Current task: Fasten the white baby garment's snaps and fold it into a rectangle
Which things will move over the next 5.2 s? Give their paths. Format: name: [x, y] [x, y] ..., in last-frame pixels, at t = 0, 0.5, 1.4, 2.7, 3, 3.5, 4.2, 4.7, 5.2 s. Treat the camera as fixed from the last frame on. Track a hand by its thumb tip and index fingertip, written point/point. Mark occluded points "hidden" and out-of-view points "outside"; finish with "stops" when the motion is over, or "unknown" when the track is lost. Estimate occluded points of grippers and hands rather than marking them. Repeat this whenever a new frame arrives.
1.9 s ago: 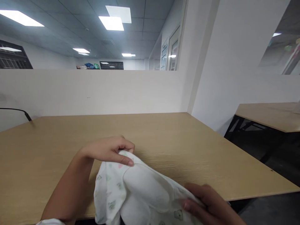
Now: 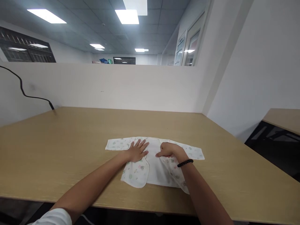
left hand: [148, 153]/[148, 145] [145, 150]/[146, 151] [147, 138]/[144, 140] [151, 145]/[148, 145] [150, 145]/[148, 144] [150, 145]/[148, 144] [152, 146]/[148, 144] [149, 146]/[146, 145] [148, 146]/[144, 143]
right hand: [158, 157]/[165, 157] [157, 155]/[161, 157] [157, 153]/[161, 155] [152, 145]/[150, 146] [152, 146]/[150, 145] [151, 146]/[149, 146] [151, 145]/[149, 141] stops

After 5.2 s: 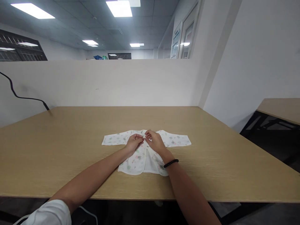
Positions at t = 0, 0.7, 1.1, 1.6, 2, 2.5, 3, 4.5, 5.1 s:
left hand: [145, 140]/[141, 138] [146, 141]/[142, 136] [147, 140]/[142, 137] [147, 140]/[143, 138] [147, 139]/[144, 137] [145, 146]/[144, 139] [144, 149]/[145, 147] [144, 147]/[144, 148] [144, 147]/[144, 148]
right hand: [146, 139]/[145, 136] [146, 137]/[146, 140] [146, 139]/[145, 140] [146, 137]/[147, 140] [147, 139]/[145, 140] [152, 140]/[154, 135] [148, 148]/[150, 147] [150, 147]/[150, 146] [151, 143]/[150, 143]

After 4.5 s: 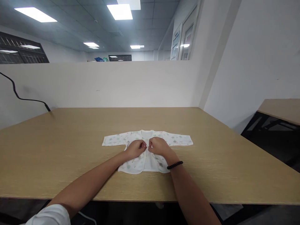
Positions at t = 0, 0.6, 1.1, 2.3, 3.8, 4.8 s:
left hand: [145, 148]/[145, 149] [145, 148]/[145, 150] [146, 143]/[145, 146] [146, 147]/[145, 145] [144, 148]/[143, 145] [144, 158]/[144, 156]
right hand: [151, 148]/[150, 148] [151, 144]/[151, 145] [150, 143]/[150, 146] [148, 147]/[147, 147] [150, 146]/[150, 149] [152, 156]/[153, 153]

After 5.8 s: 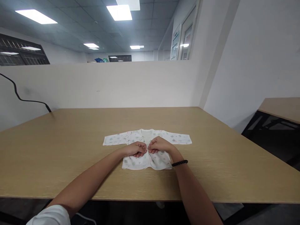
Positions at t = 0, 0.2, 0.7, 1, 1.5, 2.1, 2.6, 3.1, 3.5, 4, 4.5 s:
white patterned baby shirt: [147, 148] [147, 148] [147, 148] [147, 148] [147, 148] [147, 148] [148, 146] [147, 146] [147, 155] [147, 150] [147, 131]
left hand: [148, 153]/[145, 153] [149, 154]/[145, 154] [148, 154]/[146, 154] [148, 153]/[146, 155] [148, 153]/[145, 155] [148, 152]/[145, 153] [144, 151]/[146, 144] [147, 156]/[143, 142] [135, 138]/[132, 137] [130, 132]/[129, 135] [130, 134]/[128, 136]
right hand: [150, 150]/[149, 152] [150, 151]/[149, 152] [151, 151]/[149, 153] [151, 152]/[148, 152] [150, 153]/[148, 151] [151, 152]/[150, 154] [150, 151]/[152, 150] [149, 146]/[151, 139] [160, 136]/[161, 137] [164, 133]/[164, 132] [165, 129]/[163, 133]

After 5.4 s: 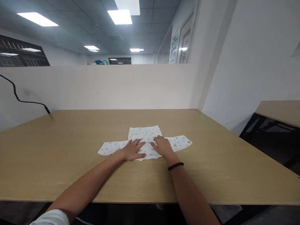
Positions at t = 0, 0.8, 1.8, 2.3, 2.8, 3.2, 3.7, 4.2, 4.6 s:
white patterned baby shirt: [146, 142] [146, 146] [141, 146] [141, 146] [143, 147] [143, 146] [144, 146] [145, 145] [145, 142]
right hand: [152, 143]/[154, 142] [176, 145]/[180, 145] [144, 149]/[144, 140] unknown

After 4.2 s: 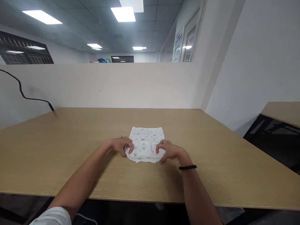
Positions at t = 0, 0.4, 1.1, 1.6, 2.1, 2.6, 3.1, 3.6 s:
white patterned baby shirt: [146, 144] [146, 141] [147, 140] [148, 137] [149, 141] [148, 141] [148, 143] [150, 143]
left hand: [124, 159]/[129, 155] [133, 152]/[135, 149] [133, 147]/[135, 145] [134, 141]/[136, 140] [137, 136]/[139, 135] [136, 137]/[133, 133] [137, 137]/[137, 128] [146, 149]/[147, 137]
right hand: [162, 166]/[157, 156] [159, 148]/[157, 150] [163, 154]/[159, 150] [161, 139]/[161, 143] [165, 131]/[165, 135] [164, 136]/[166, 129] [161, 138]/[161, 131] [153, 141]/[155, 133]

